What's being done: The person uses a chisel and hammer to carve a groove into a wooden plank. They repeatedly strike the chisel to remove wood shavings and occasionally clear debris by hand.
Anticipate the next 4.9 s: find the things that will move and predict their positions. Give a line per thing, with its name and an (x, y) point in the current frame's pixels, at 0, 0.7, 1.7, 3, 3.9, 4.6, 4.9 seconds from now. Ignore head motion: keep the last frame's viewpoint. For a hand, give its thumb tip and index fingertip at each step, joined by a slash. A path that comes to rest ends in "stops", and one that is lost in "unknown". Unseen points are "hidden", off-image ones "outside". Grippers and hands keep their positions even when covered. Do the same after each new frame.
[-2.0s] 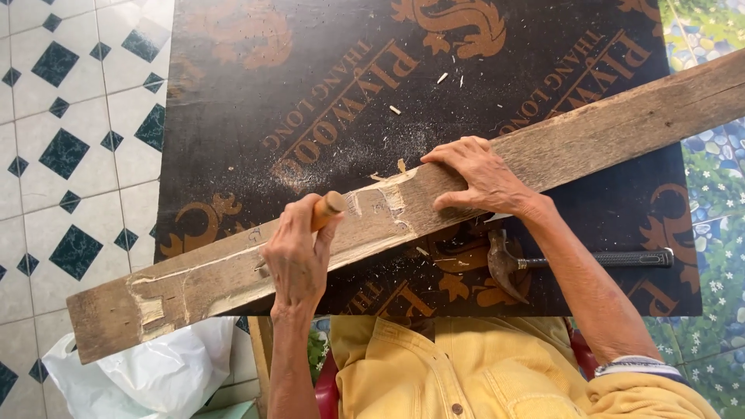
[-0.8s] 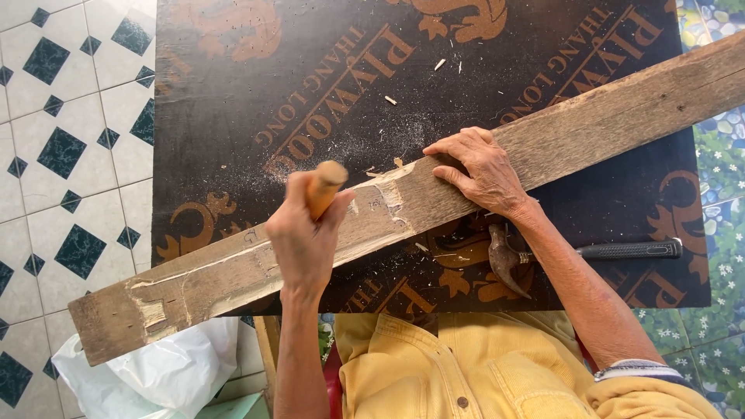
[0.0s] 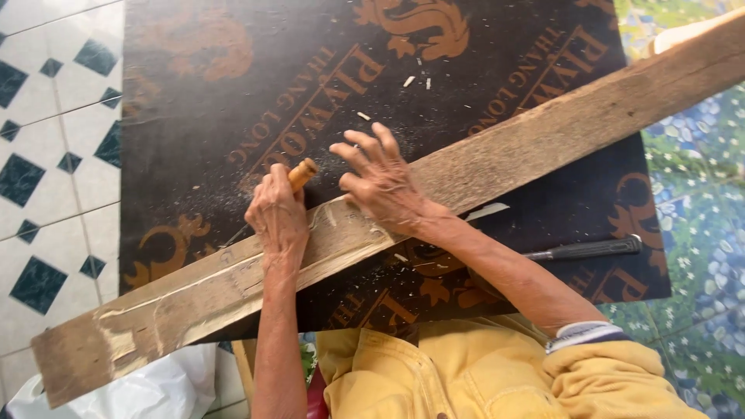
wooden-handled chisel: (270, 203) (276, 198) (276, 200) (276, 202) (461, 192) stops
short wood sliver: hidden hidden (366, 194) (302, 140) stops
left hand: (295, 187)/(290, 180) (302, 181)/(293, 179) (302, 187)/(293, 181) (302, 185)/(295, 180) (506, 188)/(499, 182) (494, 191)/(495, 180) (494, 191)/(495, 179)
right hand: (347, 196)/(346, 183) (361, 155)/(359, 149) (349, 191)/(350, 186) (407, 180)/(398, 167) (523, 261)/(527, 248) stops

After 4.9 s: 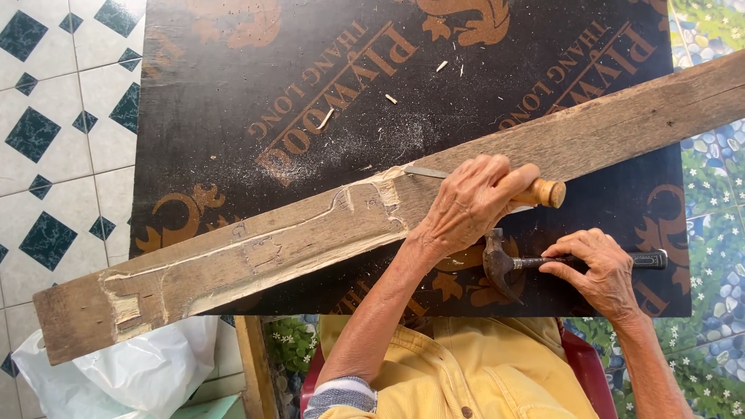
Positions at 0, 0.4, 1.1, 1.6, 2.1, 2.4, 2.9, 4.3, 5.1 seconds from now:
wooden-handled chisel: (487, 184) (485, 175) (482, 165) (480, 170) (367, 160) (301, 168) (302, 171) (414, 286) (464, 204)
claw hammer with black grip: (565, 262) (568, 267) (605, 215) (634, 245) (561, 269) (560, 255) stops
long curved wood sliver: hidden hidden hidden hidden hidden hidden (432, 101) (460, 113) (460, 113)
left hand: (527, 188)/(530, 176) (521, 178)/(522, 166) (517, 167)/(508, 162) (515, 174)/(509, 167) (413, 149)/(387, 154) (336, 150)/(321, 151) (341, 153)/(324, 154) (438, 299)/(464, 297) (346, 212)/(325, 188)
right hand: (542, 263)/(547, 254) (543, 270)/(550, 260) (591, 225)/(599, 195) (620, 234)/(614, 217) (527, 264)/(528, 247) (493, 217)/(489, 201) (415, 110)/(415, 124) (420, 282)/(403, 302) (464, 223)/(466, 197)

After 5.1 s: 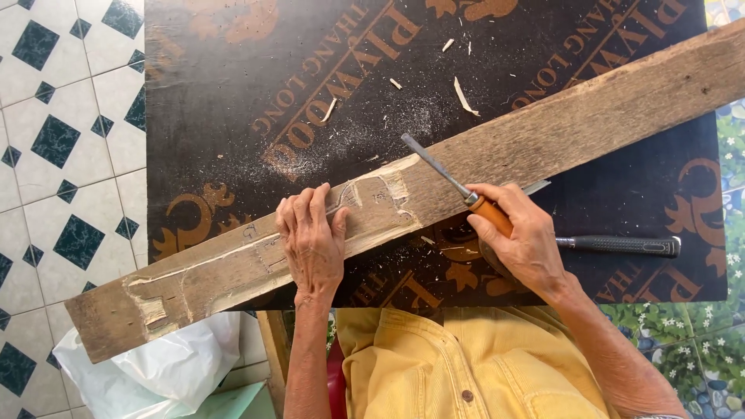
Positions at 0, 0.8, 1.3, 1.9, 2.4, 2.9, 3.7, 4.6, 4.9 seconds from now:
wooden-handled chisel: (468, 197) (491, 188) (470, 204) (458, 202) (431, 204) (308, 132) (309, 124) stops
left hand: (348, 209)/(325, 186) (347, 233)/(331, 213) (340, 215)/(325, 197) (340, 206)/(323, 189) (449, 207)/(467, 189) (325, 120)/(294, 94) (323, 101)/(286, 90) (321, 108)/(289, 93) (324, 112)/(292, 97)
right hand: (469, 216)/(471, 189) (488, 204)/(496, 179) (473, 219)/(475, 192) (469, 214)/(465, 189) (466, 218)/(453, 160) (546, 234)/(543, 219) (546, 223)/(537, 218) stops

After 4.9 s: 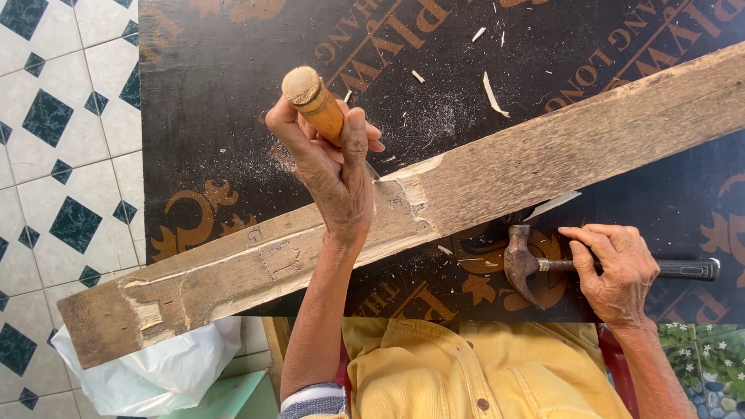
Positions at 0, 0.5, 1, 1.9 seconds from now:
wooden-handled chisel: (336, 129) (333, 135) (334, 134) (343, 144)
left hand: (351, 115)/(315, 96) (350, 117)/(312, 102) (347, 113)/(321, 105) (351, 128)/(344, 108)
right hand: (577, 234)/(566, 230) (575, 236)/(564, 230) (575, 231)/(565, 223) (542, 246)/(546, 234)

